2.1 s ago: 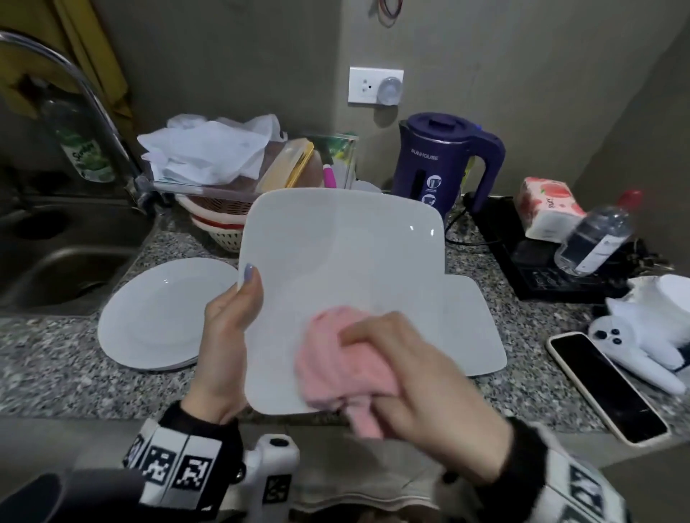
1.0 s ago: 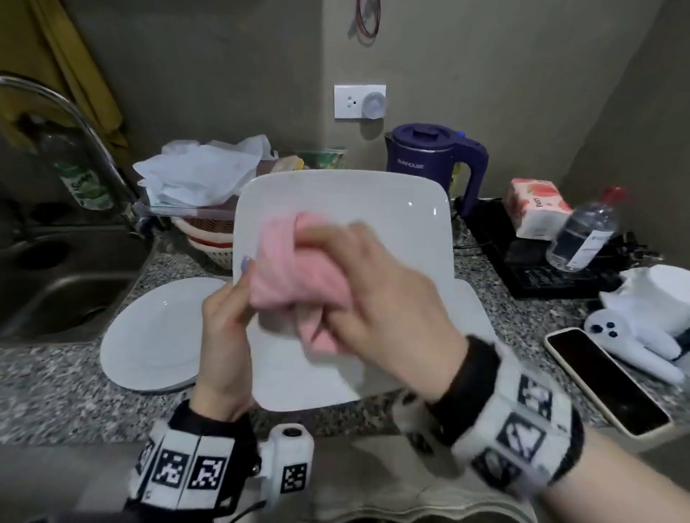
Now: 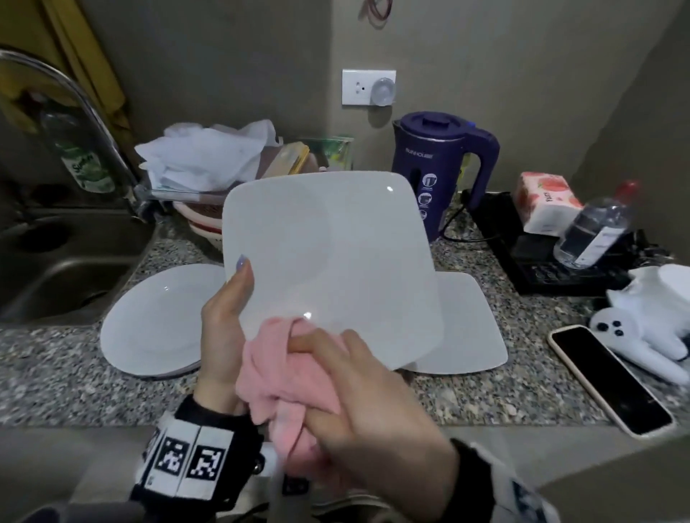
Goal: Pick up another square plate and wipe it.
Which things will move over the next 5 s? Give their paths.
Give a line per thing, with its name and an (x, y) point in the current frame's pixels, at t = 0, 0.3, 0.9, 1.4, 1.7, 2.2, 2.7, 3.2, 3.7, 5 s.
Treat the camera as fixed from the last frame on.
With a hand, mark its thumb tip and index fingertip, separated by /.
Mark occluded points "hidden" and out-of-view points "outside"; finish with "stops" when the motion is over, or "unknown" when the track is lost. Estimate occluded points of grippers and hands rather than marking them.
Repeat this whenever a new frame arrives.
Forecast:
white square plate: (332, 278) (334, 286) (325, 292) (323, 293) (317, 270) (352, 303) (364, 310) (349, 302) (343, 305) (351, 288)
pink cloth: (289, 383) (344, 341) (339, 255) (425, 209) (469, 284) (473, 305) (366, 270) (314, 280) (334, 263) (328, 228)
left hand: (239, 247)/(285, 261) (255, 251)/(279, 245) (245, 262)/(276, 277) (246, 270)/(276, 299) (222, 245)/(242, 223) (261, 254)/(298, 246) (286, 278)/(324, 285) (265, 271)/(304, 273) (266, 272)/(302, 285) (262, 255)/(290, 279)
right hand: (297, 412)/(273, 342) (355, 367)/(323, 309) (357, 280)/(328, 221) (435, 247)/(432, 174) (441, 303)/(459, 246) (440, 324)/(476, 260) (378, 302)/(354, 237) (341, 319)/(303, 249) (350, 294)/(321, 229) (356, 267)/(332, 182)

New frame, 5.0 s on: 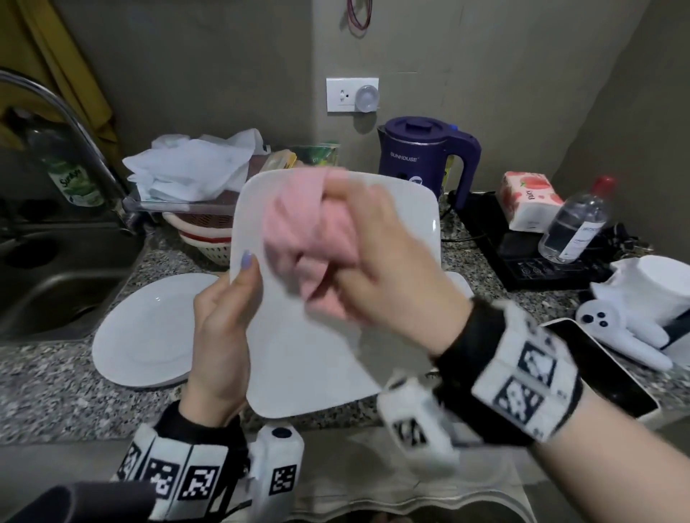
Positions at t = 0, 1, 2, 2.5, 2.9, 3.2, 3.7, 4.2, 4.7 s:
white square plate: (337, 289) (321, 294) (321, 296) (321, 292) (318, 291) (326, 307) (323, 278) (358, 310) (339, 289)
pink cloth: (313, 232) (283, 317) (292, 352) (347, 207) (371, 220) (295, 276) (451, 284) (460, 308) (453, 269)
left hand: (250, 260)/(278, 283) (249, 277)/(281, 283) (257, 280)/(289, 283) (254, 271)/(285, 271) (250, 266)/(282, 285) (261, 286)/(291, 294) (241, 254)/(274, 263) (287, 253)/(311, 244) (249, 254)/(278, 240)
right hand: (341, 268)/(314, 187) (294, 351)/(275, 283) (308, 376)/(274, 310) (355, 234)/(351, 165) (385, 240)/(375, 175) (315, 307)/(288, 231) (442, 320)/(419, 286) (428, 327)/(433, 281) (420, 296)/(459, 228)

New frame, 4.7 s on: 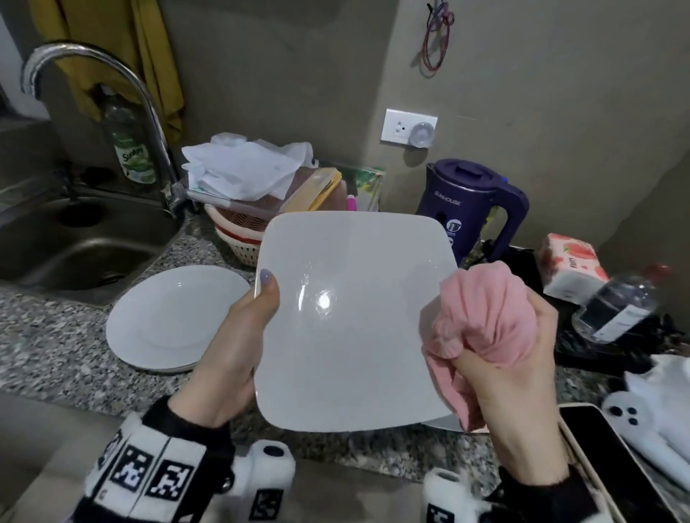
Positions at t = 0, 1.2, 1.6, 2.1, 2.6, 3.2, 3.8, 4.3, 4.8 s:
white square plate: (358, 321) (366, 327) (348, 317) (336, 320) (335, 319) (342, 327) (337, 309) (346, 312) (334, 306)
pink cloth: (481, 329) (316, 363) (306, 253) (291, 350) (391, 264) (333, 322) (421, 241) (354, 294) (271, 413)
left hand: (277, 267)/(308, 258) (286, 276)/(320, 299) (292, 278)/(294, 307) (265, 268)/(285, 301) (263, 271)/(293, 271) (277, 275)/(289, 318) (268, 273)/(248, 321) (279, 264)/(254, 318) (262, 268)/(287, 305)
right hand: (440, 348)/(495, 287) (319, 396)/(303, 328) (312, 301)/(317, 244) (309, 404)/(285, 329) (401, 286)/(403, 232) (343, 374)/(341, 298) (404, 270)/(434, 218) (345, 310)/(359, 254) (278, 441)/(266, 378)

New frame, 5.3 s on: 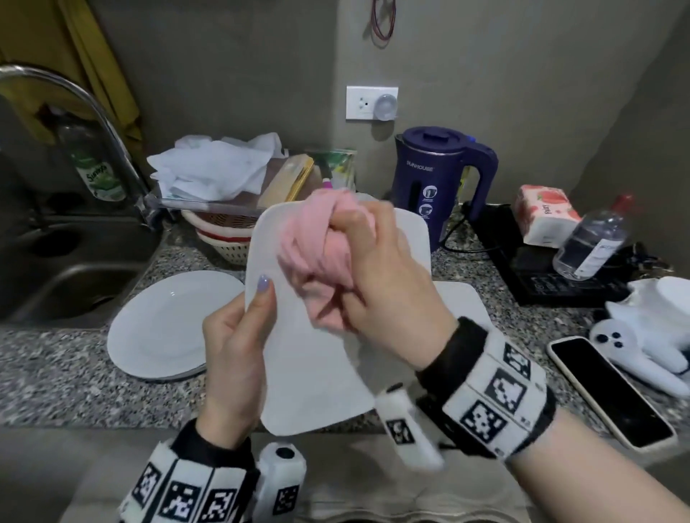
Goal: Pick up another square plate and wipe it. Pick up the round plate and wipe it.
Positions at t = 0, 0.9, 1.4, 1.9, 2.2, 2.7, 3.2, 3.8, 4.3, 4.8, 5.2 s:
white square plate: (339, 311) (318, 293) (403, 313) hidden hidden hidden hidden (437, 328) stops
pink cloth: (325, 250) (370, 354) (545, 346) hidden hidden hidden hidden hidden hidden hidden hidden
left hand: (266, 276)/(284, 306) (265, 269)/(261, 307) (356, 279)/(367, 287) unknown
right hand: (339, 281)/(325, 226) (362, 360)/(369, 319) (547, 342)/(494, 315) unknown

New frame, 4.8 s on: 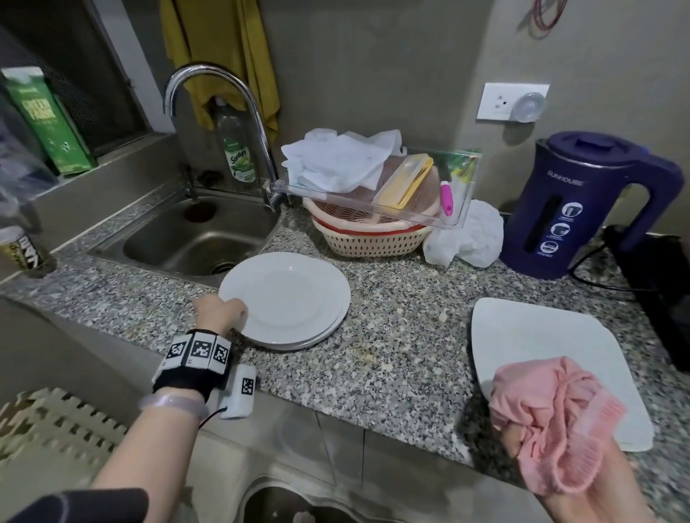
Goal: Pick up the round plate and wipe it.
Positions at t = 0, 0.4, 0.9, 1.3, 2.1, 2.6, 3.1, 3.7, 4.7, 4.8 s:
pink cloth: hidden hidden hidden (510, 372) (416, 383) (493, 294) (414, 321) (610, 309) (457, 270) (415, 338)
white round plate: hidden hidden hidden (420, 297) (445, 306) (445, 307) (465, 304) (462, 309) (467, 327) (463, 314)

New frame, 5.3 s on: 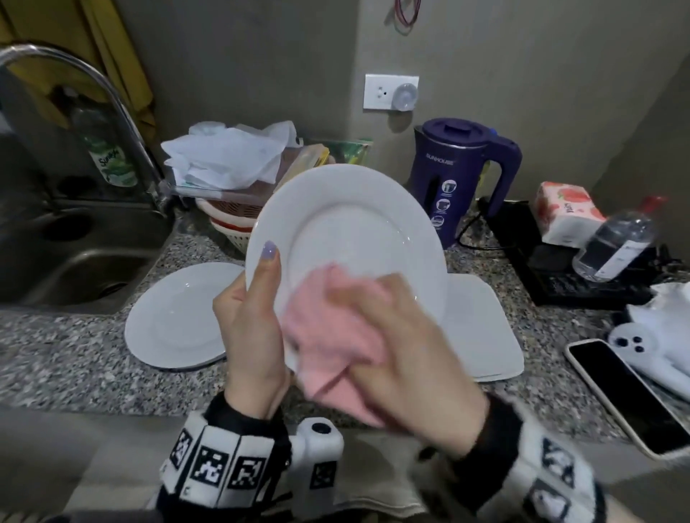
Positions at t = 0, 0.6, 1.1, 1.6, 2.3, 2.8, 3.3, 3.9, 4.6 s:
pink cloth: (334, 338) (393, 239) (333, 354) (324, 355) (490, 291) (499, 302) (429, 263) (321, 304) (335, 255)
white round plate: (346, 276) (349, 294) (329, 292) (337, 288) (356, 271) (379, 294) (365, 294) (358, 309) (356, 269)
left hand: (273, 248)/(296, 255) (287, 260)/(306, 281) (259, 263)/(279, 269) (272, 262)/(297, 271) (273, 288)/(262, 258) (293, 275)/(305, 252) (286, 270)/(299, 252) (294, 270)/(309, 294) (289, 232)/(307, 253)
right hand: (352, 362)/(320, 299) (407, 258)/(403, 193) (332, 382)/(324, 302) (354, 403)/(305, 334) (466, 313)/(443, 281) (461, 314)/(458, 291) (432, 304)/(422, 227) (322, 333)/(303, 258) (334, 270)/(316, 218)

